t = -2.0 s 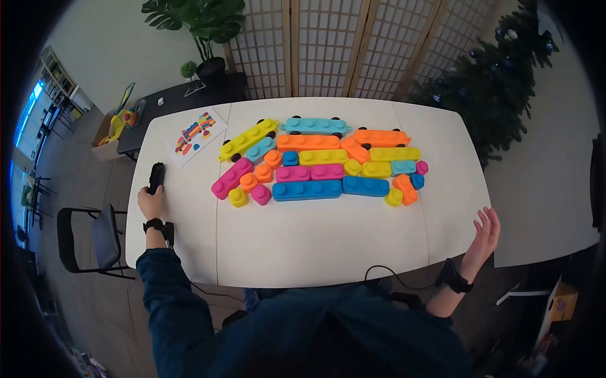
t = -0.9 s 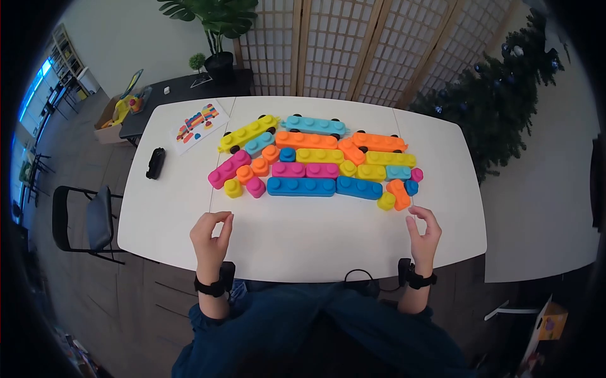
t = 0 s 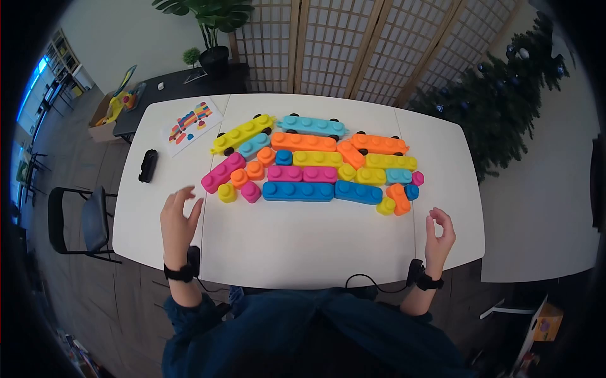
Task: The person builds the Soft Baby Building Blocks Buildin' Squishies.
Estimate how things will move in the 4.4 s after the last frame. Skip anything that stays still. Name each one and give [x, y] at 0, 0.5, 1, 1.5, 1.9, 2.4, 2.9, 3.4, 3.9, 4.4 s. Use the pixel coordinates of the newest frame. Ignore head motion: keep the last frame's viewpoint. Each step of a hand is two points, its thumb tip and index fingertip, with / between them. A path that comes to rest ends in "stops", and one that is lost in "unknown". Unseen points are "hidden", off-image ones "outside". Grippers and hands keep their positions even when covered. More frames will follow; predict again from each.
yellow wheeled base block: [243, 133] [247, 132] [245, 124] [316, 226] [316, 222] stops
pink one-stud block: [251, 192] [251, 192] [251, 192] [251, 192] [251, 192] [251, 192] [251, 192] [249, 191] [290, 216] [290, 214]
left hand: [198, 198]/[191, 187] [235, 143]/[236, 125] [228, 146]/[226, 121] [294, 234]/[302, 213] [295, 230]/[299, 205] [294, 227]/[294, 204] [289, 224]/[290, 201] [251, 195]/[246, 181] [286, 221]/[292, 206] [287, 220]/[292, 205]
right hand: [429, 215]/[434, 207] [430, 220]/[435, 213] [421, 220]/[424, 215] [349, 234]/[353, 217] [345, 226]/[347, 211] stops

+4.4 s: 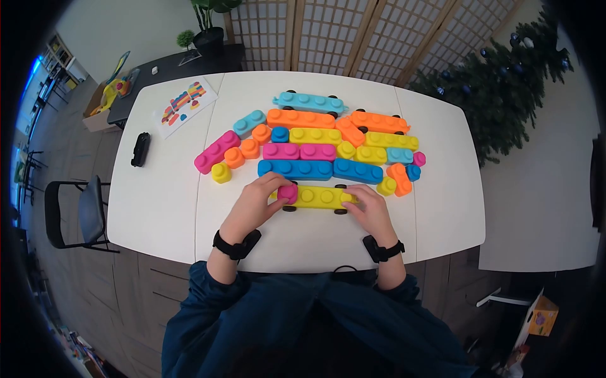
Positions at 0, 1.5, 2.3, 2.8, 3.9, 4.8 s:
pink three-stud block: [217, 151] [217, 150] [322, 185] [330, 194] [326, 192] [324, 193]
left hand: [284, 199]/[288, 183] [204, 162]/[202, 151] [299, 190]/[299, 172] [287, 200]/[288, 181] [286, 197]/[283, 180] [228, 177]/[217, 152]
right hand: [343, 202]/[346, 189] [350, 202]/[354, 190] [340, 197]/[343, 167] [345, 205]/[348, 184] [336, 200]/[339, 181] [342, 199]/[346, 181]

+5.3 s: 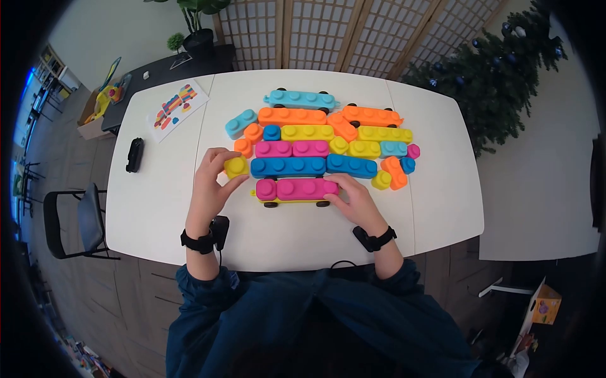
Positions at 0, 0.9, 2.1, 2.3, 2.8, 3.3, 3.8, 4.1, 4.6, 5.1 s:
yellow one-stud block: [236, 167] [283, 186] [282, 186] [282, 186] [282, 186] [283, 185] stops
light blue two-stud block: [241, 123] [241, 123] [241, 119] [247, 120] [309, 178] [318, 181] stops
left hand: [245, 175]/[237, 153] [290, 197]/[286, 175] [233, 125]/[229, 116] [234, 125]/[228, 113] [294, 190]/[295, 163] [280, 196]/[280, 170] [284, 195]/[283, 171] [284, 195]/[285, 171] [280, 190]/[281, 166] [234, 161]/[221, 152]
right hand: [326, 194]/[327, 176] [322, 193]/[324, 176] [324, 193]/[325, 175] [324, 194]/[325, 172] [325, 191]/[326, 163] [334, 191]/[337, 167] [327, 193]/[328, 171] stops

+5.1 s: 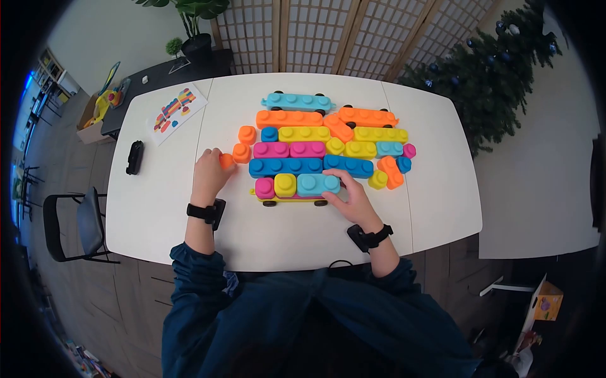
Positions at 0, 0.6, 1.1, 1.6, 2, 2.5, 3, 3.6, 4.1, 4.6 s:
yellow wheeled base block: [294, 200] [295, 200] [294, 200] [283, 200] [283, 200] [284, 201] [289, 199] [289, 200] [283, 203] [239, 162]
pink one-stud block: [264, 188] hidden hidden [254, 191] [254, 191] [254, 191] hidden hidden [255, 196] [228, 172]
pink three-stud block: [302, 198] [299, 197] [297, 197] [293, 197] [293, 197] [293, 198] [296, 196] [295, 198] [290, 201] [240, 155]
yellow one-stud block: [285, 185] [275, 185] [273, 186] [273, 186] [273, 186] [273, 186] [272, 182] [271, 184] [266, 189] [204, 158]
light blue two-stud block: [318, 184] [312, 185] [311, 185] [310, 185] [310, 185] [309, 190] [309, 190] [306, 194] [302, 197] [241, 148]
orange one-stud block: [226, 162] [296, 178] [295, 180] [295, 181] [295, 181] [295, 181] [295, 180] [294, 180] [291, 183] [220, 141]
orange one-stud block: [241, 153] [241, 153] [241, 153] [241, 153] [242, 153] [299, 159] [322, 176] [318, 179] [315, 182] [243, 126]
left hand: [233, 163]/[219, 154] [294, 190]/[293, 165] [293, 192]/[291, 168] [269, 176]/[265, 146] [241, 158]/[238, 141] [293, 161]/[293, 142] [289, 190]/[291, 166] [287, 192]/[286, 169] [266, 203]/[266, 180] [214, 172]/[206, 154]
right hand: [322, 193]/[325, 171] [310, 194]/[313, 170] [309, 193]/[311, 170] [309, 194]/[312, 170] [310, 194]/[312, 170] [314, 180]/[317, 145] [326, 187]/[328, 159] [319, 191]/[320, 165] [313, 199]/[311, 174] [312, 188]/[314, 164]

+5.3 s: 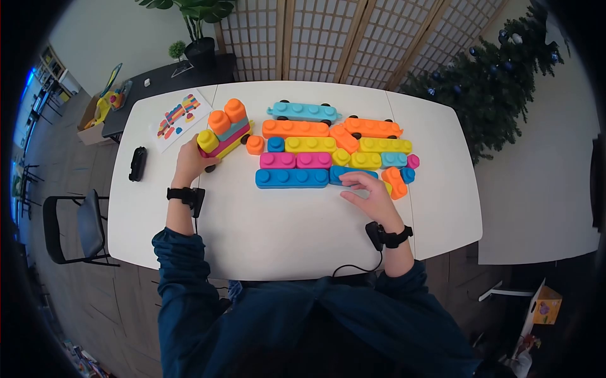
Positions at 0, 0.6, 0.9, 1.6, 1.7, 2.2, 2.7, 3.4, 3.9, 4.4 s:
light blue wheeled base block: [304, 112] [302, 111] [302, 111] [323, 172] [321, 195] [315, 208] [316, 208] [314, 207] [312, 208] [312, 216]
orange four-stud block: [295, 129] [295, 129] [295, 129] [295, 129] [295, 129] [295, 129] [295, 129] [295, 128] [320, 153] [315, 204]
left hand: [218, 160]/[208, 137] [257, 197]/[254, 188] [250, 200]/[249, 194] [274, 206]/[261, 175] [284, 213]/[270, 178] [288, 222]/[290, 197] [289, 217]/[290, 196] [285, 213]/[286, 198] [280, 207]/[276, 185] [287, 211]/[283, 190]
right hand: [341, 194]/[341, 177] [318, 113]/[317, 101] [316, 117]/[312, 103] [343, 186]/[339, 158] [340, 206]/[335, 180] [332, 217]/[328, 197] [347, 188]/[351, 172] [321, 130]/[321, 123] [355, 164]/[360, 149] [346, 206]/[350, 192]

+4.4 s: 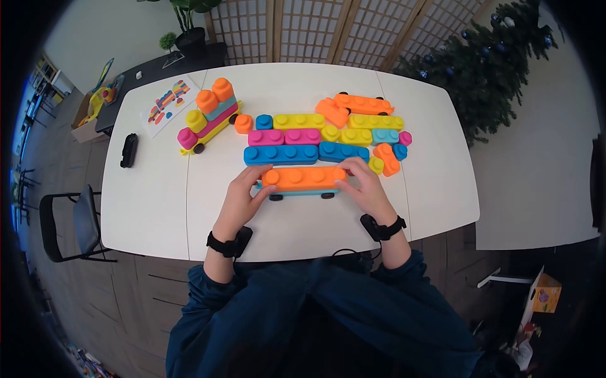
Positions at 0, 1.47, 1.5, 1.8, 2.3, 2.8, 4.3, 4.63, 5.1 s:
dark blue one-stud block: [264, 122] [265, 122] [265, 122] [260, 115] [270, 177] stops
yellow three-stud block: [298, 121] [298, 121] [298, 121] [298, 121] [298, 121] [298, 121] [301, 108] [315, 156] [310, 174]
left hand: [275, 187]/[271, 165] [263, 121]/[263, 110] [264, 121]/[264, 110] [259, 114]/[259, 102] [266, 184]/[271, 166] [272, 185]/[274, 160] [272, 182]/[268, 165] stops
right hand: [337, 180]/[340, 166] [332, 183]/[334, 167] [332, 183]/[335, 167] [331, 184]/[334, 167] [331, 184]/[334, 168] [330, 183]/[333, 167] [320, 115]/[326, 104] [342, 161]/[346, 148] [323, 178]/[323, 161]

